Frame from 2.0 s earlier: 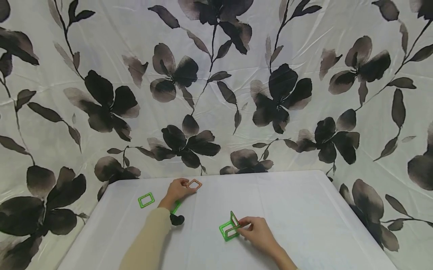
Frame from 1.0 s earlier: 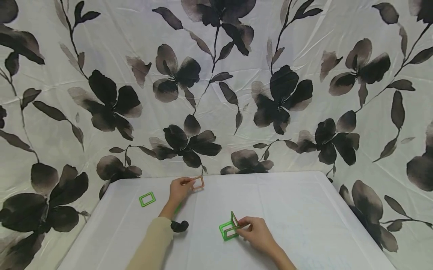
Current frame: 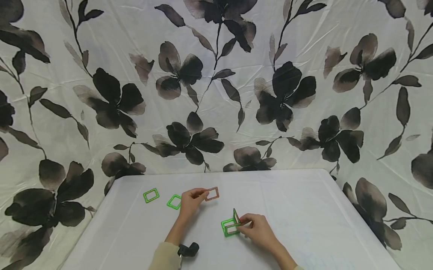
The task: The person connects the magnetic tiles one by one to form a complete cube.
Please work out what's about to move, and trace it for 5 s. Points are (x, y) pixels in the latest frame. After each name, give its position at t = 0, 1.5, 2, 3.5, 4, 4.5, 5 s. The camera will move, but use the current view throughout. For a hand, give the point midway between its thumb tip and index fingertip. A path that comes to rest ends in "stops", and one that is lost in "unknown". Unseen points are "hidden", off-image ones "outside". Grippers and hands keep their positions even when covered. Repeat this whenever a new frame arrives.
orange square magnetic tile: (212, 194) (224, 212) (226, 214) stops
left hand: (202, 190) (214, 208) (215, 210) (216, 213) (216, 222) (218, 225) (214, 222)

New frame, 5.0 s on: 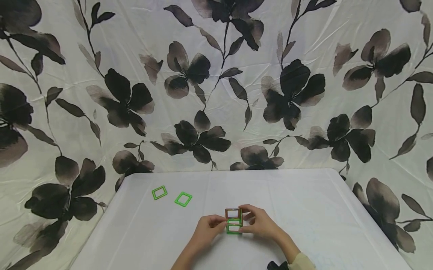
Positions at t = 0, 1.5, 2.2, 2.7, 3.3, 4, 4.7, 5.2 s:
green square magnetic tile: (183, 200) (184, 199) (185, 199) (187, 199) (188, 196) (191, 201) (203, 206) (212, 210)
left hand: (221, 220) (174, 200) (175, 202) (178, 200) (180, 197) (188, 202) (200, 203) (208, 208)

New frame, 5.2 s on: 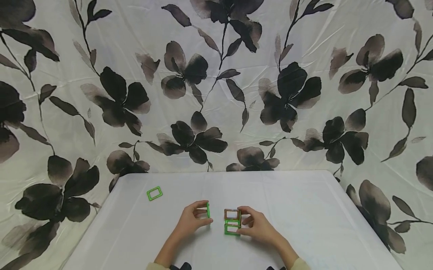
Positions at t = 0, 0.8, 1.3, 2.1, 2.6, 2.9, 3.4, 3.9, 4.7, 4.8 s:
green square magnetic tile: (208, 211) (217, 217) (220, 219) stops
left hand: (204, 209) (213, 215) (217, 216) stops

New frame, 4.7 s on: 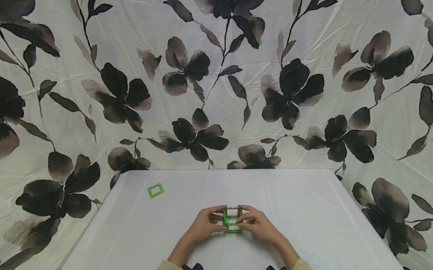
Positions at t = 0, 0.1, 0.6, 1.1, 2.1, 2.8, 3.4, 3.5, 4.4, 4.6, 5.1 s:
green square magnetic tile: (156, 191) (156, 191) (156, 191) (156, 191) (155, 189) (156, 190) (156, 189) (156, 189) (165, 196) (169, 196) (186, 203)
left hand: (221, 215) (221, 215) (213, 212) (183, 202) (145, 188) (146, 189) (148, 190) (149, 190) (157, 195) (162, 197) (178, 203)

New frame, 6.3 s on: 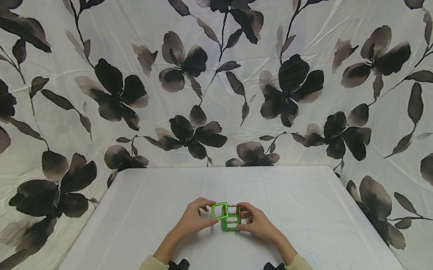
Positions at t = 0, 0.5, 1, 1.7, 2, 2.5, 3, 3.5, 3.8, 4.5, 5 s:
green square magnetic tile: (220, 211) (228, 211) (230, 212) stops
left hand: (212, 210) (219, 209) (222, 210) (223, 211) (223, 211) (218, 211) (220, 215) (220, 215) (219, 210) stops
right hand: (230, 214) (229, 213) (230, 213) (230, 213) (230, 213) (230, 211) (226, 219) (225, 221) (225, 213) (224, 206) (223, 206)

